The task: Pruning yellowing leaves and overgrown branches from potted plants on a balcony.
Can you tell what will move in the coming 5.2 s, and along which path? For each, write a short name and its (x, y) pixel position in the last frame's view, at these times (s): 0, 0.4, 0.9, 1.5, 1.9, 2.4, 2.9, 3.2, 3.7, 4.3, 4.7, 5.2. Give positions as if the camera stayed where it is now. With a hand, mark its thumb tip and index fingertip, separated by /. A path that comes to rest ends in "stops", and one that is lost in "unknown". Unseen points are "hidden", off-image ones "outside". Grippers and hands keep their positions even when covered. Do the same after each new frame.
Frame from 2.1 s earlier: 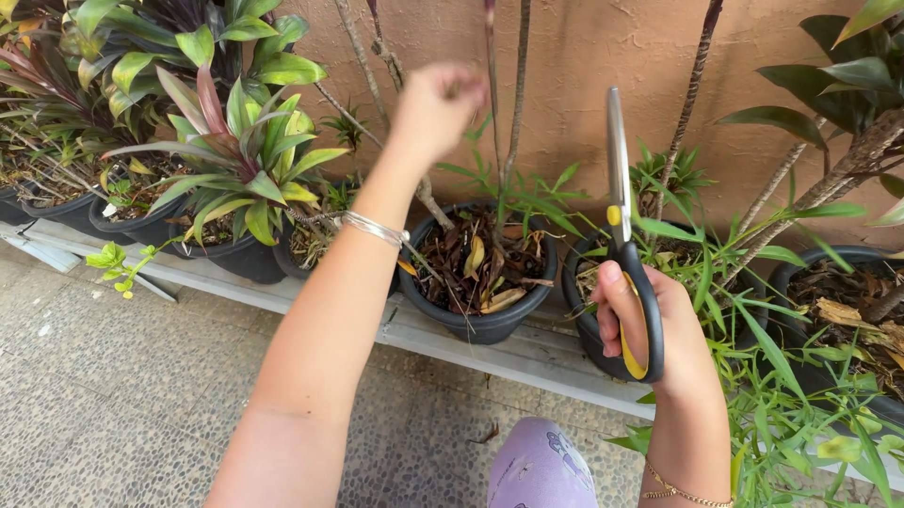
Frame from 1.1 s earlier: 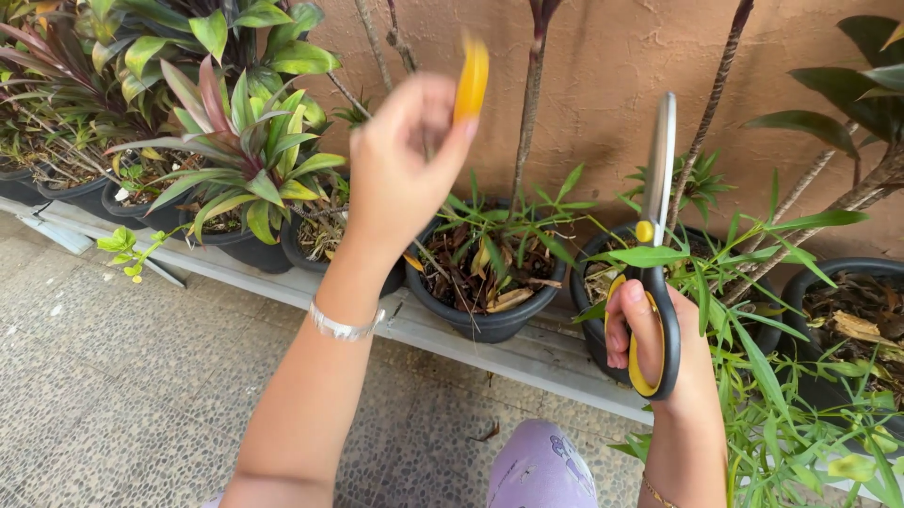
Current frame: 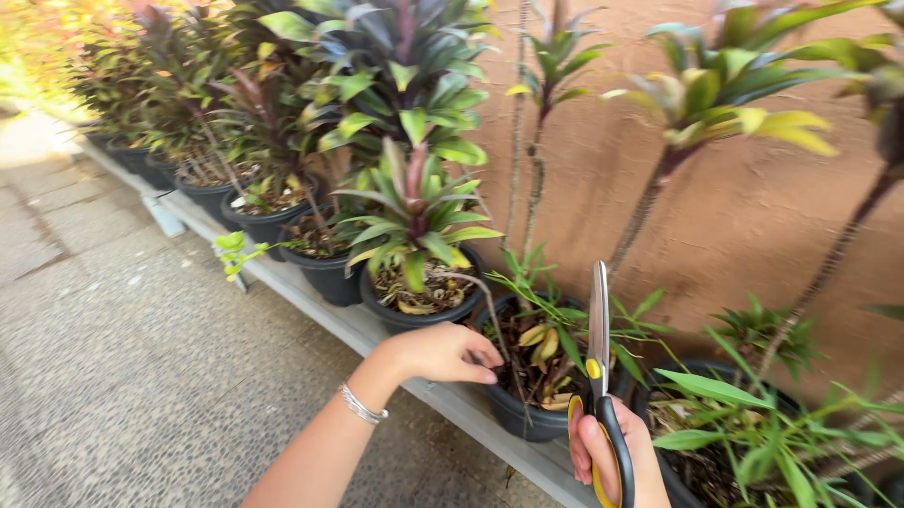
black and yellow scissors: (597, 381) (592, 344) (624, 332) (488, 238) (503, 110) (532, 23) (554, 66) (541, 75) (524, 147) (514, 132) (510, 136) (516, 83)
curled yellow-orange leaf: hidden hidden hidden (510, 184) (510, 184) (510, 184) (510, 184) (510, 184) (510, 184) (510, 184) (510, 184) (515, 206)
left hand: (489, 380)/(495, 362) (419, 310)/(425, 297) (406, 318)/(425, 297) (202, 208)/(217, 225) (448, 3)/(460, 15) (456, 43)/(468, 56) (473, 39)/(489, 58) (466, 43)/(462, 62) (457, 75)/(460, 85) (455, 71)/(483, 71) (446, 76)/(489, 73) (455, 75)/(493, 79)
right hand: (582, 417)/(575, 427) (573, 373)/(556, 383) (611, 342)/(592, 345) (461, 262)/(452, 310) (454, 114)/(461, 179) (497, 16)/(515, 77) (520, 46)/(536, 124) (509, 55)/(539, 127) (527, 158)/(548, 184) (488, 128)/(529, 174) (493, 133)/(533, 178) (481, 81)/(530, 103)

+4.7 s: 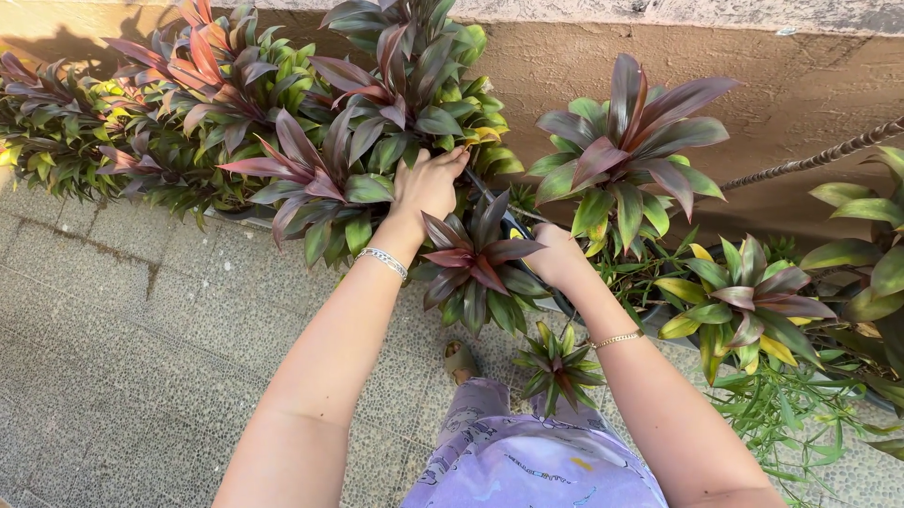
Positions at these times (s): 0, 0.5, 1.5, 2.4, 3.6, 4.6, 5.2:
black and yellow scissors: (510, 226) (513, 223) (518, 220) (607, 246) (636, 342) (533, 245) (538, 250)
curled yellow-orange leaf: (480, 137) (489, 151) (504, 110) (518, 350) hidden hidden hidden
left hand: (440, 184)/(465, 153) (445, 178)/(471, 161) (474, 179)/(481, 132) (495, 375)/(498, 370) (559, 317)/(570, 304) (468, 186)/(472, 186) (482, 171)/(480, 158)
right hand: (505, 246)/(534, 249) (496, 246)/(524, 226) (512, 245)/(534, 253) (618, 283)/(617, 302) (640, 388)/(646, 399) (519, 253)/(542, 281) (527, 255)/(529, 274)

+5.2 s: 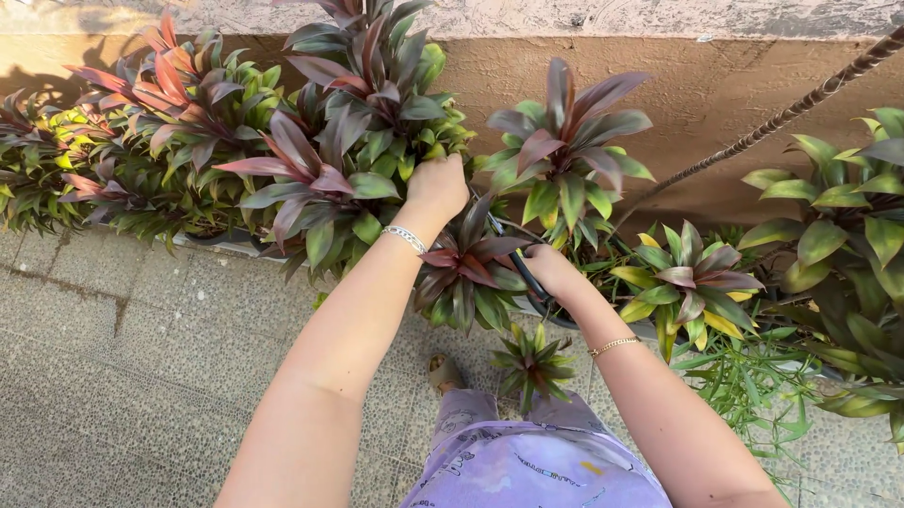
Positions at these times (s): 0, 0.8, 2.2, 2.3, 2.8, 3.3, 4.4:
black and yellow scissors: (508, 247) (493, 253) (501, 240) (502, 239) (504, 242) (525, 254) (660, 385)
left hand: (454, 179)/(451, 167) (445, 194)/(447, 166) (476, 167)/(477, 180) (481, 164)/(477, 183) (490, 162)/(481, 185) (502, 193)/(509, 181) (584, 275)/(581, 272)
right hand: (498, 252)/(502, 271) (496, 267)/(508, 271) (502, 263)/(491, 262) (495, 265)/(485, 265) (502, 262)/(507, 262) (523, 278)/(532, 272) (641, 391)/(663, 415)

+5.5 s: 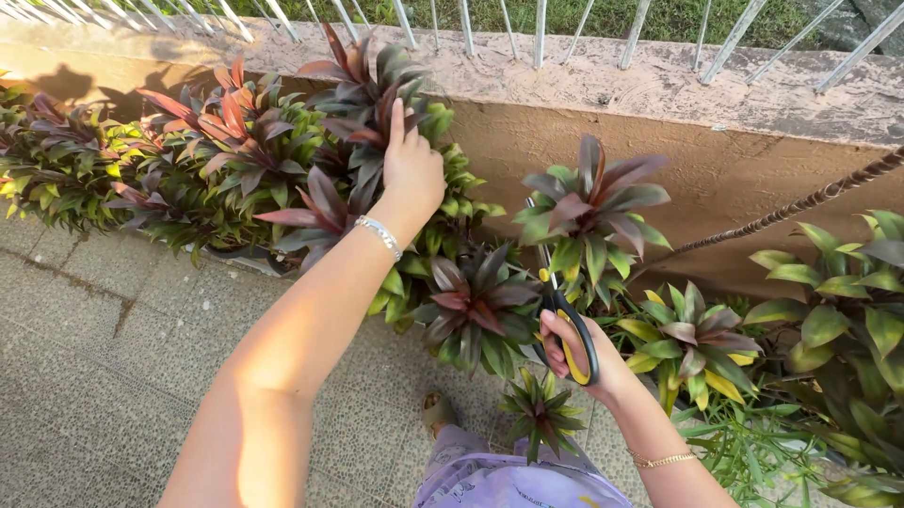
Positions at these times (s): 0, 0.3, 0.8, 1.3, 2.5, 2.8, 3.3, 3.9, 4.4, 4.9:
black and yellow scissors: (548, 286) (545, 260) (521, 236) (513, 234) (494, 259) (496, 303) (490, 305) (492, 304) (499, 297) (503, 301)
small yellow-green leaf: hidden hidden hidden hidden hidden hidden hidden (427, 227) (441, 223) (451, 213)
left hand: (437, 172)/(420, 158) (448, 220)/(421, 185) (454, 170)/(444, 154) (428, 186)/(455, 144) (401, 238)/(413, 232) (399, 250)/(403, 247) (411, 253)/(419, 249) (421, 250)/(431, 244) (434, 250)/(444, 243) (446, 239)/(456, 231)
right hand: (546, 317)/(547, 338) (526, 271)/(530, 293) (507, 247)/(512, 268) (496, 248)/(509, 269) (486, 282)/(505, 293) (495, 321)/(527, 311) (495, 319)/(524, 310) (500, 323)/(528, 311) (506, 317)/(532, 308) (509, 322)/(536, 313)

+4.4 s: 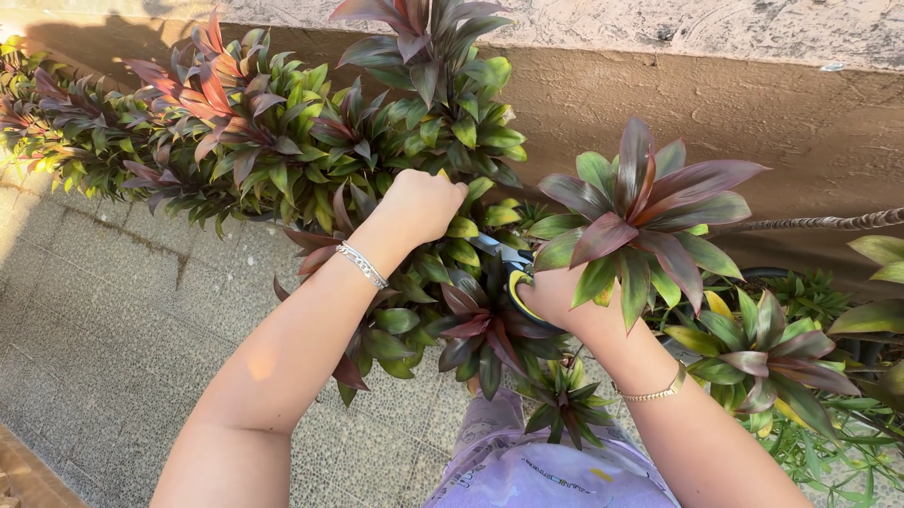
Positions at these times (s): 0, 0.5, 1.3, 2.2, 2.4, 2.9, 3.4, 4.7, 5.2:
black and yellow scissors: (511, 258) (516, 262) (582, 334) (557, 258) (545, 233) (525, 197) (502, 158) (481, 161) (481, 159)
small yellow-green leaf: (444, 175) (452, 163) (684, 259) hidden hidden hidden hidden hidden hidden
withered brown-tipped leaf: hidden hidden hidden hidden hidden hidden hidden (467, 73) (476, 91)
left hand: (439, 207)/(450, 197) (449, 195)/(461, 183) (662, 292)/(661, 289) (503, 42)/(512, 41) (482, 116)/(485, 91) (445, 127)/(441, 122) (429, 117)/(435, 117) (432, 119)/(468, 84) (437, 129)/(474, 99)
right hand: (520, 280)/(550, 268) (524, 285)/(555, 272) (577, 358)/(605, 350) (541, 284)/(551, 302) (531, 256)/(540, 270) (518, 206)/(519, 226) (487, 177)/(508, 203) (471, 176)/(497, 189) (476, 176)/(503, 184)

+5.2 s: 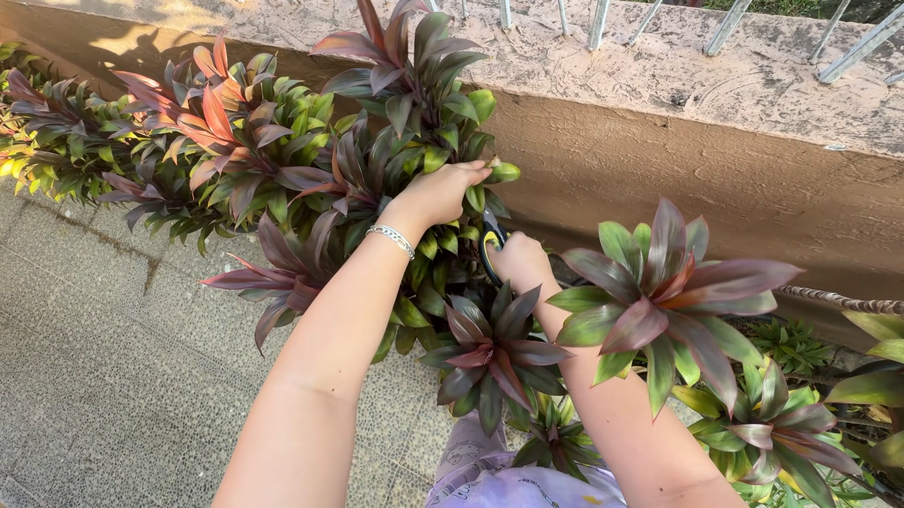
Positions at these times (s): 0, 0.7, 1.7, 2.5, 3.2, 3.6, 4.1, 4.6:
black and yellow scissors: (490, 226) (526, 239) outside outside outside outside outside (422, 485)
withered brown-tipped leaf: (492, 164) (510, 136) outside hidden hidden hidden hidden hidden
left hand: (448, 199)/(489, 171) (489, 177)/(511, 154) outside (612, 386)/(608, 379) (614, 356)/(610, 344) (581, 465)/(580, 447) outside outside/(442, 490)
right hand: (486, 244)/(512, 251) (507, 263)/(533, 262) outside outside outside outside outside (476, 499)/(482, 486)

